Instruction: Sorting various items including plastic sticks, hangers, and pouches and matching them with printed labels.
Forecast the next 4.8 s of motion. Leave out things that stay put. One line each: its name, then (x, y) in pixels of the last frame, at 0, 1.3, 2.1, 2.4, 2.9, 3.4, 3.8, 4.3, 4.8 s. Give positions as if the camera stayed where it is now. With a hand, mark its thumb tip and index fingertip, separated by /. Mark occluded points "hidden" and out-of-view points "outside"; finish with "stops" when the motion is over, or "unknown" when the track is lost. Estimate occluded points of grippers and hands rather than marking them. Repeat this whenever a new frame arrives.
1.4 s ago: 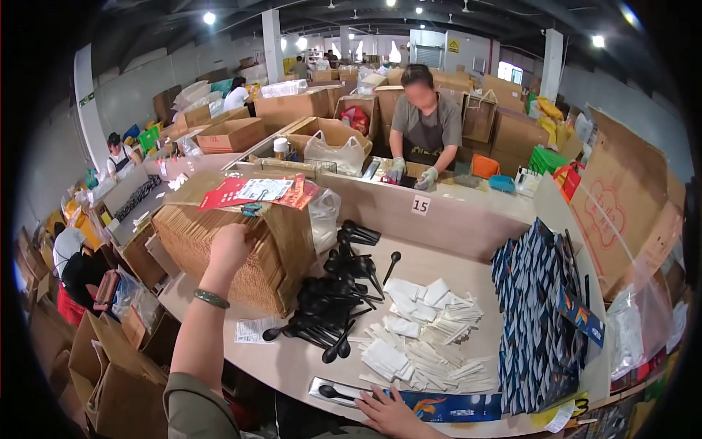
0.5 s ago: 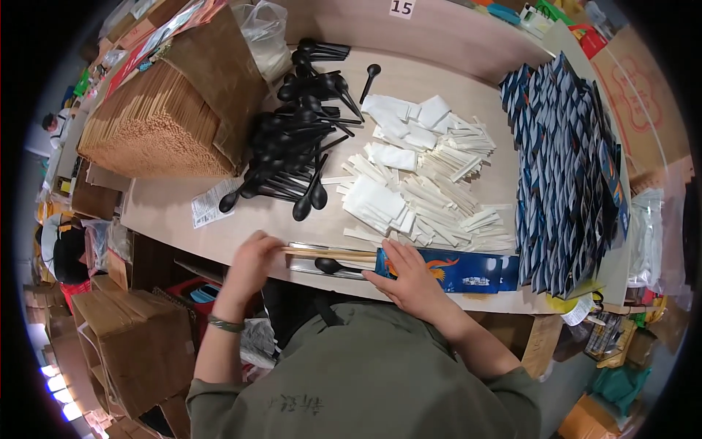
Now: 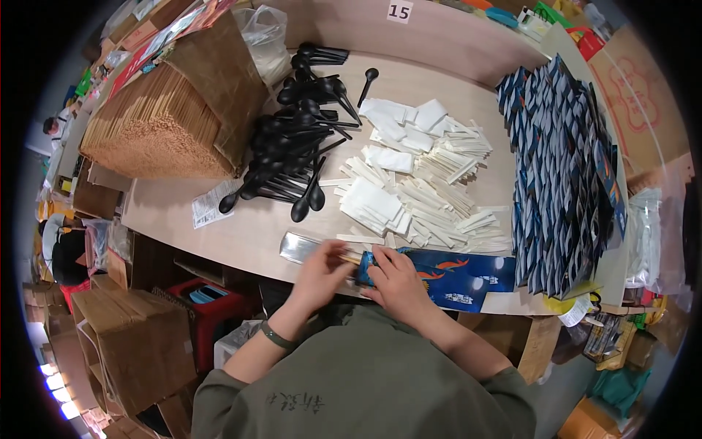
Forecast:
metal scoop: (305, 250) (424, 226) (541, 52) (555, 57) (574, 116) (546, 85) (564, 71) (477, 112) (354, 235)
stack of blue pouches: (559, 178) (529, 159) (527, 161) (540, 171) (529, 174) (528, 162) (548, 183) (535, 172) (558, 171)
left hand: (351, 267)/(345, 248) (398, 283)/(396, 257) (555, 96)/(537, 61) (571, 109)/(565, 92) (576, 158)/(573, 109) (571, 126)/(566, 86) (574, 110)/(559, 86) (492, 147)/(490, 132) (365, 285)/(353, 274)
right hand: (370, 295)/(375, 273) (606, 161)/(597, 168) (591, 110)/(579, 114) (596, 109)/(585, 105) (564, 109)/(557, 117) (577, 98)/(573, 101) (601, 115)/(599, 114) (563, 219)/(587, 182) (530, 206)/(546, 182)

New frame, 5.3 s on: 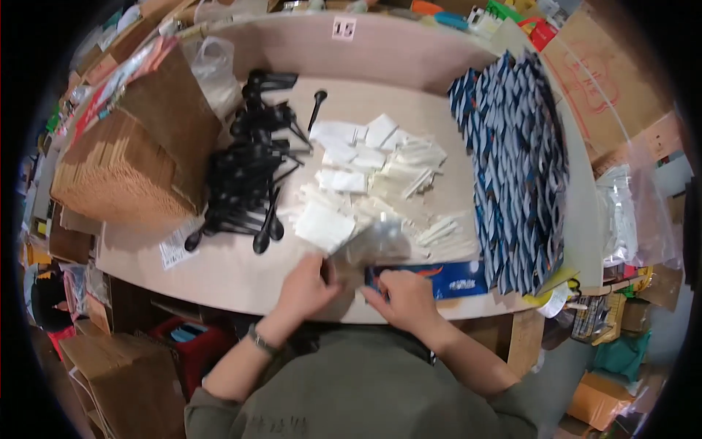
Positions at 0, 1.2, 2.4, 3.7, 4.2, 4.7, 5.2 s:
metal scoop: (362, 247) (290, 284) (290, 284) (290, 284) (290, 284) (303, 239) (354, 261)
blue printed pouch: (430, 281) (410, 279) (426, 281) (406, 287) (413, 286) (574, 185) hidden
blue printed pouch: hidden hidden hidden hidden hidden (427, 291) (450, 279)
black plastic spoon: hidden (270, 215) (310, 277) (304, 286) hidden hidden hidden
left hand: (342, 283)/(325, 275) (270, 232)/(263, 223) (293, 275)/(291, 268) (289, 279)/(285, 272) (351, 294)/(345, 269) (308, 284)/(289, 275) (346, 306)/(346, 299)
right hand: (366, 295)/(384, 289) (374, 216)/(379, 216) (349, 297)/(329, 282) (345, 306)/(330, 291) (355, 302)/(348, 285) (506, 157)/(520, 165) (377, 301)/(386, 287)

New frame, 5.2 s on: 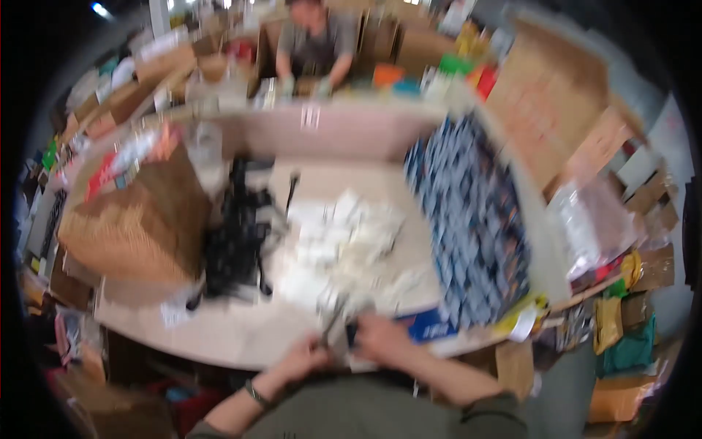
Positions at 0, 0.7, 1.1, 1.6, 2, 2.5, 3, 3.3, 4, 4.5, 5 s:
metal scoop: (332, 322) (315, 345) (298, 342) stops
blue printed pouch: (415, 326) (398, 328) (381, 334) (381, 334) (381, 334) (381, 334) (380, 328) (397, 336) (396, 333) (415, 334) (415, 334)
folded white napkin: hidden hidden hidden hidden (293, 329) (299, 355) (309, 335) stops
pale blue printed label: (523, 323) (523, 323) (523, 323) (523, 323) (523, 323) (523, 323) (523, 323) (523, 323) (523, 323) (524, 322) (544, 316)
left hand: (329, 360)/(330, 355) (297, 372)/(290, 335) (306, 326)/(309, 300) (252, 280)/(246, 270) (265, 257)/(262, 249) (258, 256)/(258, 253) (291, 347)/(289, 343) (300, 342)/(293, 330) (269, 330)/(256, 312) (254, 321)/(244, 303) (262, 327)/(255, 309)
right hand: (357, 354)/(364, 342) (351, 338)/(359, 338) (387, 252)/(384, 246) (327, 288)/(332, 287) (319, 332)/(320, 329) (318, 353)/(318, 350) (337, 355)/(339, 335) (336, 359)/(324, 344) (323, 361)/(318, 336) (526, 317)/(543, 315) (548, 321)/(553, 318)

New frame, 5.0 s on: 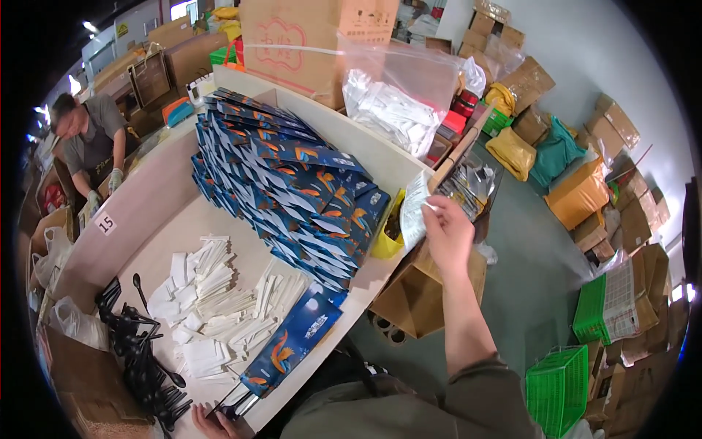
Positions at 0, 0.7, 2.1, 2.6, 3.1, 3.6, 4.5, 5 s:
blue printed pouch: (288, 345) (288, 345) (288, 345) (288, 345) (288, 345) (283, 353) (275, 366) (260, 359)
white barcode shipping label: hidden (211, 346) (197, 377) (240, 346) hidden hidden hidden hidden
pale blue printed label: (415, 212) (201, 372) (231, 350) (230, 377) (258, 253) (239, 276) stops
left hand: (217, 416)/(200, 407) (210, 382)/(194, 367) (190, 397)/(196, 385) (243, 382)/(248, 375) outside (79, 396)/(79, 402) unknown
right hand: (424, 212)/(427, 204) (245, 378)/(235, 353) (271, 349)/(268, 341) (275, 364)/(272, 356) (273, 246)/(273, 237) (285, 397)/(266, 389) (286, 397)/(269, 383) (275, 388)/(263, 376)

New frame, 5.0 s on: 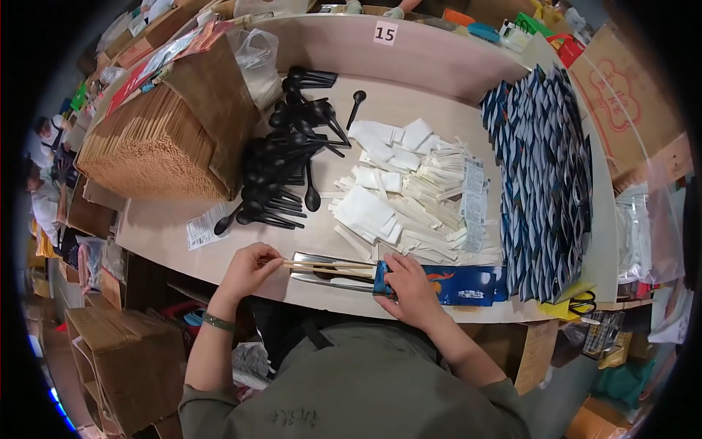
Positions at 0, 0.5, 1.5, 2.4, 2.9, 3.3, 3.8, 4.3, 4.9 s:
metal scoop: (332, 272) (335, 269) (393, 269) (361, 298) (332, 283) stops
blue printed pouch: (439, 283) (439, 300) hidden hidden hidden hidden hidden hidden hidden
blue printed pouch: hidden (459, 282) (453, 284) (452, 283) (439, 286) stops
folded white napkin: hidden hidden hidden hidden hidden hidden hidden (338, 241) (341, 282)
left hand: (281, 261)/(279, 260) (326, 267)/(313, 249) (376, 324)/(388, 296) (333, 318)/(337, 282) (280, 244)/(279, 227) (258, 232)/(257, 218) (291, 187)/(288, 181) (287, 180)/(280, 176) (308, 269)/(311, 263)
right hand: (381, 298)/(390, 283) (357, 302)/(363, 283) (429, 317)/(431, 294) (387, 287)/(397, 289) (418, 227)/(428, 227) (442, 219)/(443, 214) (377, 221)/(382, 222) (361, 257)/(363, 256) (375, 288)/(377, 272)

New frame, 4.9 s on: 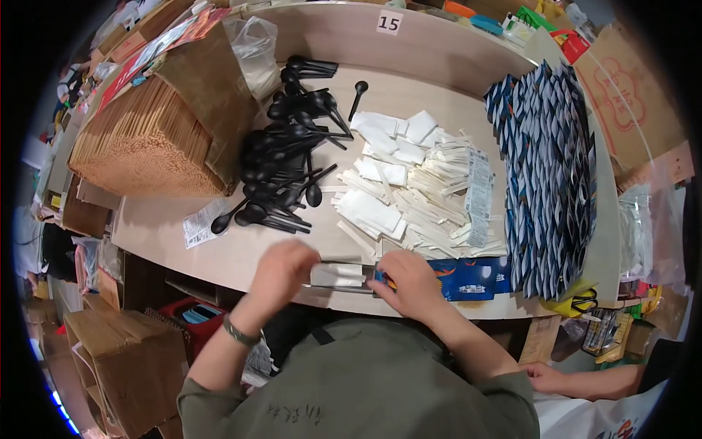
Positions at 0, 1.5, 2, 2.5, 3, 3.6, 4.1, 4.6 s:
metal scoop: (336, 278) (336, 278) (336, 278) (322, 272) (314, 265) (320, 274) (405, 285) (363, 281)
blue printed pouch: (441, 279) (438, 286) (430, 286) (419, 304) (428, 306) (518, 286) hidden hidden
blue printed pouch: hidden hidden (492, 282) (492, 282) (492, 282) (471, 279) (462, 277) (457, 278)
pair of wooden chopsticks: hidden (318, 268) (310, 272) (332, 271) hidden hidden hidden hidden
left hand: (309, 266)/(312, 260) (271, 265)/(273, 262) (256, 267)/(257, 263) (326, 274)/(310, 260) (353, 297)/(356, 273) (309, 285)/(310, 254) (389, 322)/(401, 300) (342, 308)/(336, 272)
right hand: (377, 285)/(379, 268) (381, 304)/(366, 291) (377, 302)/(358, 290) (362, 310)/(366, 287) (362, 306)/(365, 287) (401, 306)/(412, 299) (407, 309)/(404, 290) (401, 283)/(410, 282)

